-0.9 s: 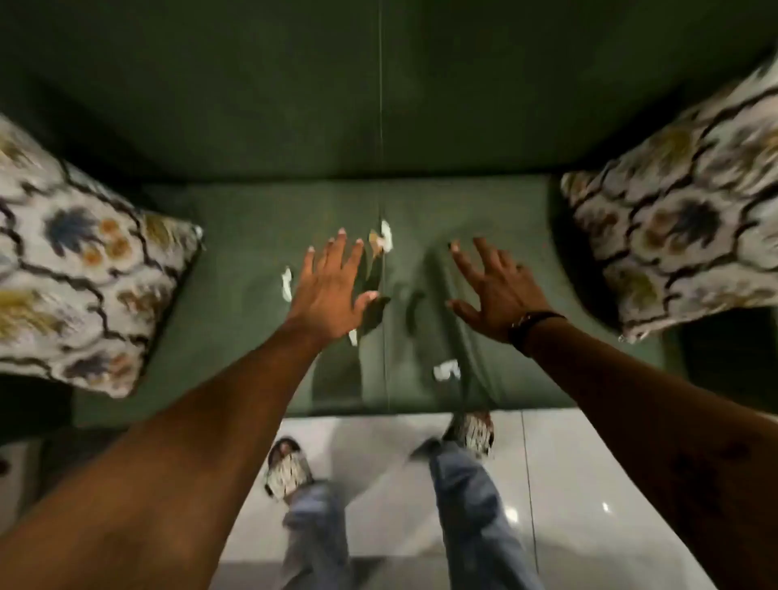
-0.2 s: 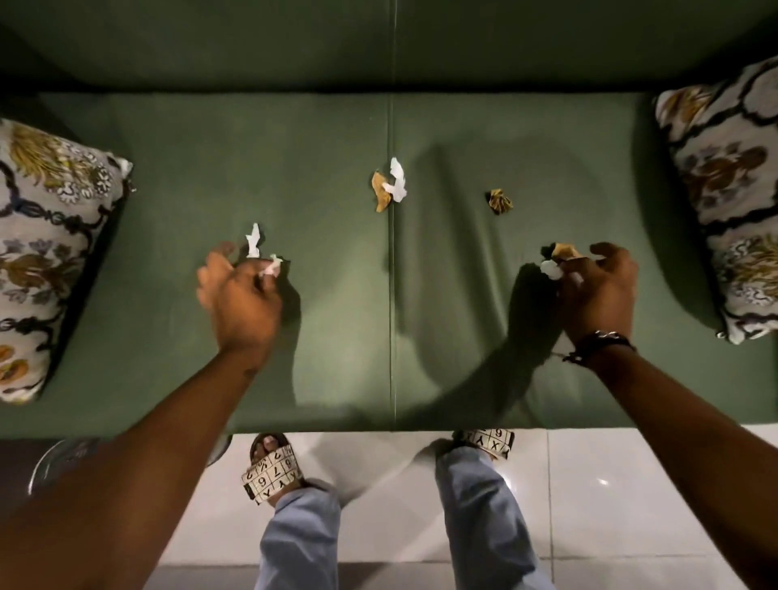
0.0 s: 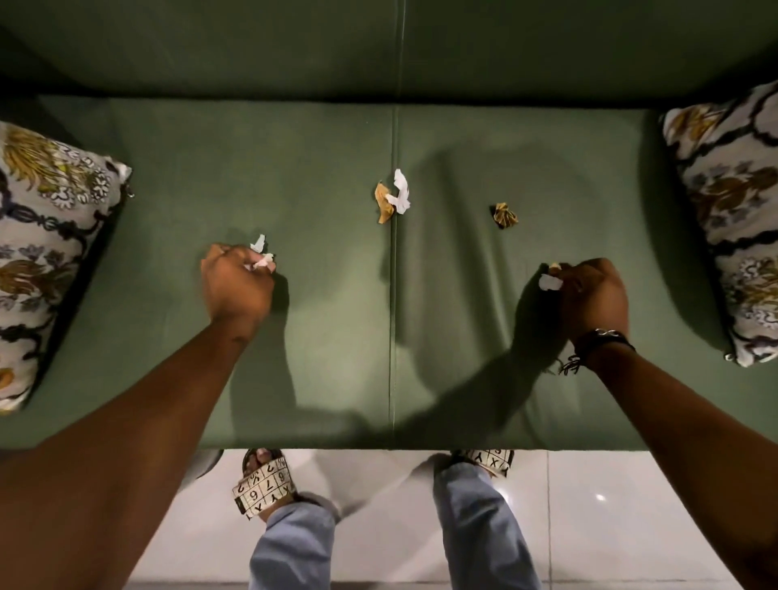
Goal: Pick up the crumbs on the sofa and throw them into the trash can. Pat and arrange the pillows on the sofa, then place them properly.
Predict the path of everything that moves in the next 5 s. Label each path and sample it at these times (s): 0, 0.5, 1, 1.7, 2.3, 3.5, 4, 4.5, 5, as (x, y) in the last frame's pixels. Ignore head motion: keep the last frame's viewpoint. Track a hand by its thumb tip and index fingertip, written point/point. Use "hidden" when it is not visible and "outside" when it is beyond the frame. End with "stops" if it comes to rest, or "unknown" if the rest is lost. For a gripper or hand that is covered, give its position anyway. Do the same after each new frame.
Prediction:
white paper scrap: (264, 263) (315, 295) (62, 489) hidden hidden hidden hidden hidden hidden
white paper scrap: (258, 244) (309, 279) hidden hidden hidden hidden hidden hidden hidden
white paper scrap: (550, 282) (486, 231) (127, 473) hidden hidden hidden hidden hidden hidden
dark crumpled wrapper: (503, 215) (495, 217) (160, 448) hidden hidden hidden hidden hidden hidden
floral patterned pillow: (46, 249) (46, 249) (46, 249) (46, 249) (46, 249) (46, 249) (64, 93) outside (400, 112)
left hand: (264, 266)/(263, 264) (320, 295)/(323, 298) (90, 484)/(76, 487) (147, 375)/(153, 363) (371, 218)/(368, 212) outside outside outside outside/(773, 47)
right hand: (570, 279)/(560, 274) (494, 224)/(497, 216) (186, 456)/(163, 454) (211, 332)/(206, 320) (403, 191)/(398, 198) outside outside (168, 95)/(272, 40) outside

